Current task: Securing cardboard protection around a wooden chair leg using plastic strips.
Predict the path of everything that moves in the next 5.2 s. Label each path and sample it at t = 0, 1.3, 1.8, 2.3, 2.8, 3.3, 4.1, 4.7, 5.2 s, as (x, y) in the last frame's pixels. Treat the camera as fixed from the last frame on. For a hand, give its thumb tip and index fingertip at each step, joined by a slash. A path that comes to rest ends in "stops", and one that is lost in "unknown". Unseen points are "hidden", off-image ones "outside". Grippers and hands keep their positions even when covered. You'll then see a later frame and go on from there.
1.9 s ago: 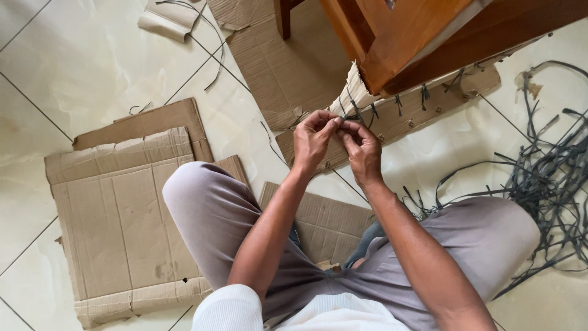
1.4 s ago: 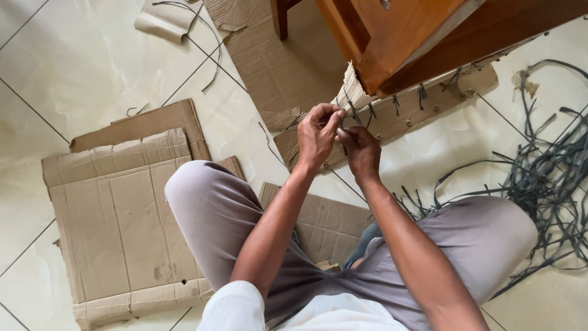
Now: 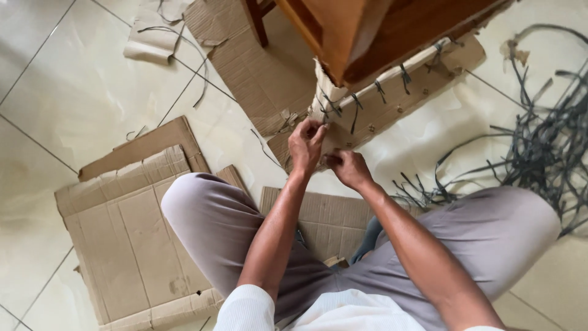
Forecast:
dark plastic strip: hidden (424, 191) (423, 162) (369, 159) (394, 112) (331, 90) (326, 109) (353, 122) (335, 137)
left hand: (325, 125)/(319, 125) (374, 179)/(372, 177) (408, 177)/(410, 170) (361, 150)/(363, 155) (307, 140)/(306, 136) (305, 97)/(309, 76) (308, 115)/(312, 104) (315, 125)/(315, 125) (333, 134)/(333, 135)
right hand: (326, 159)/(331, 159) (421, 193)/(421, 192) (430, 159)/(422, 155) (376, 164)/(372, 168) (398, 119)/(398, 121) (352, 95)/(352, 90) (341, 109)/(341, 115) (354, 126)/(352, 131) (344, 135)/(341, 138)

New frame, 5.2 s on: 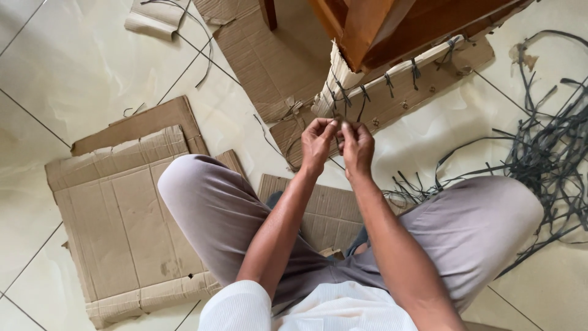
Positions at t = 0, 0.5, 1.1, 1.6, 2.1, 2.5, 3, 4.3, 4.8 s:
dark plastic strip: (336, 125) (332, 126) (332, 127) (325, 118) (322, 117) (320, 115) (322, 109) (323, 111) (326, 105)
left hand: (334, 122)/(334, 123) (332, 120)/(332, 123) (331, 128)/(329, 130) (329, 126)/(325, 126) (319, 129)/(317, 120) (312, 110)/(314, 112) (320, 113)/(323, 114) (312, 119)/(308, 120) (308, 109)/(304, 108)
right hand: (345, 123)/(343, 127) (331, 135)/(327, 138) (324, 141)/(322, 144) (328, 118)/(332, 117) (327, 119)/(326, 113) (325, 121)/(325, 116) (325, 119)/(327, 117) (332, 116)/(336, 113) (346, 108)/(345, 104)

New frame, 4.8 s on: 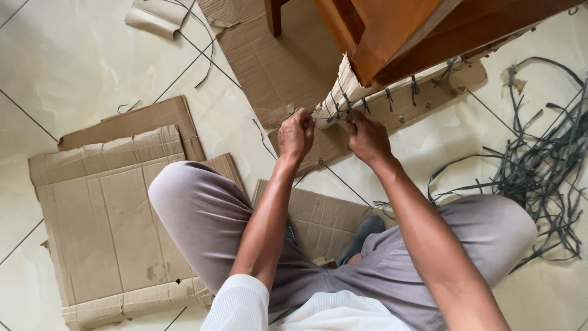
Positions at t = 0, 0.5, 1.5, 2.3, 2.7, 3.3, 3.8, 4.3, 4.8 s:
left hand: (312, 121)/(309, 119) (311, 115)/(310, 111) (325, 118)/(323, 121) (327, 118)/(326, 122) (327, 118)/(327, 122) (326, 119)/(325, 125) (322, 121)/(321, 124) (327, 120)/(327, 119) (327, 113)/(327, 113)
right hand: (350, 122)/(350, 119) (344, 130)/(343, 126) (333, 132)/(333, 125) (335, 126)/(340, 125) (334, 127)/(336, 124) (332, 131)/(332, 126) (331, 131)/(330, 125) (331, 129)/(330, 124) (332, 132)/(335, 133)

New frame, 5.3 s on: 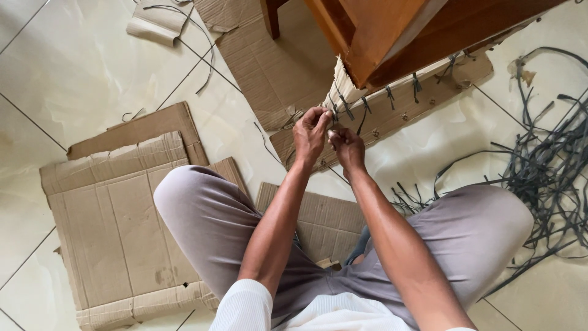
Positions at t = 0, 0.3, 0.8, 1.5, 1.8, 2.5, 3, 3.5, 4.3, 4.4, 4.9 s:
dark plastic strip: hidden hidden hidden hidden hidden hidden (404, 190) (384, 161) (352, 154) (359, 157) (344, 176)
left hand: (328, 112)/(328, 112) (327, 113)/(327, 112) (328, 128)/(328, 118) (334, 146)/(331, 137) (343, 156)/(341, 150) (370, 179)/(368, 175) (372, 184)/(371, 180) (383, 168)/(384, 167) (317, 140)/(320, 143) (309, 140)/(310, 138) (311, 134)/(303, 117)
right hand: (330, 132)/(331, 134) (329, 133)/(331, 135) (332, 141)/(333, 139) (341, 154)/(339, 153) (350, 161)/(349, 160) (374, 189)/(377, 187) (396, 201)/(400, 195) (386, 167)/(385, 160) (358, 160)/(357, 166) (362, 159)/(359, 164) (348, 145)/(348, 144)

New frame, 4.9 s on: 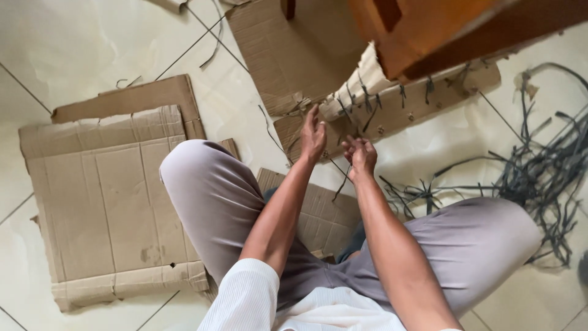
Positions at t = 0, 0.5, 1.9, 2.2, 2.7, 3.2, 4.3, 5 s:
dark plastic strip: (348, 169) (349, 160) (351, 125) (340, 123) (340, 126) (339, 129) (345, 118) (341, 122)
left hand: (321, 123)/(315, 105) (335, 124)/(331, 105) (346, 108)/(347, 109) (325, 109)/(330, 109) (328, 111)/(329, 112) (318, 120)/(321, 119) (342, 119)/(339, 108) (329, 103)/(325, 106)
right hand: (356, 139)/(355, 138) (353, 124)/(350, 121) (360, 140)/(356, 129) (356, 134)/(353, 130) (350, 140)/(349, 131) (357, 145)/(357, 130) (359, 145)/(359, 134) (355, 148)/(357, 136)

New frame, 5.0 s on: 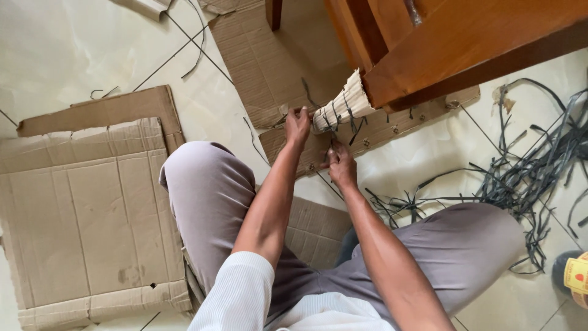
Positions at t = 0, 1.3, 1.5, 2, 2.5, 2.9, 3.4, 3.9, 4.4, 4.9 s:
dark plastic strip: (317, 124) (312, 118) (306, 126) (320, 137) (322, 139) (325, 142) (323, 144) (328, 150) (321, 147) (321, 146)
left hand: (305, 106)/(301, 109) (300, 109)/(298, 108) (300, 122)/(297, 122) (315, 139)/(313, 135) (318, 139)/(314, 136) (321, 143)/(318, 144) (319, 150)/(315, 148) (323, 151)/(324, 152) (316, 149)/(311, 147) (312, 150)/(309, 148)
right hand: (330, 150)/(332, 138) (342, 136)/(339, 129) (344, 137)/(342, 135) (331, 143)/(330, 144) (321, 148)/(322, 151) (319, 153)/(318, 151) (327, 146)/(329, 142) (327, 146)/(327, 147) (324, 150)/(324, 145) (326, 149)/(324, 142)

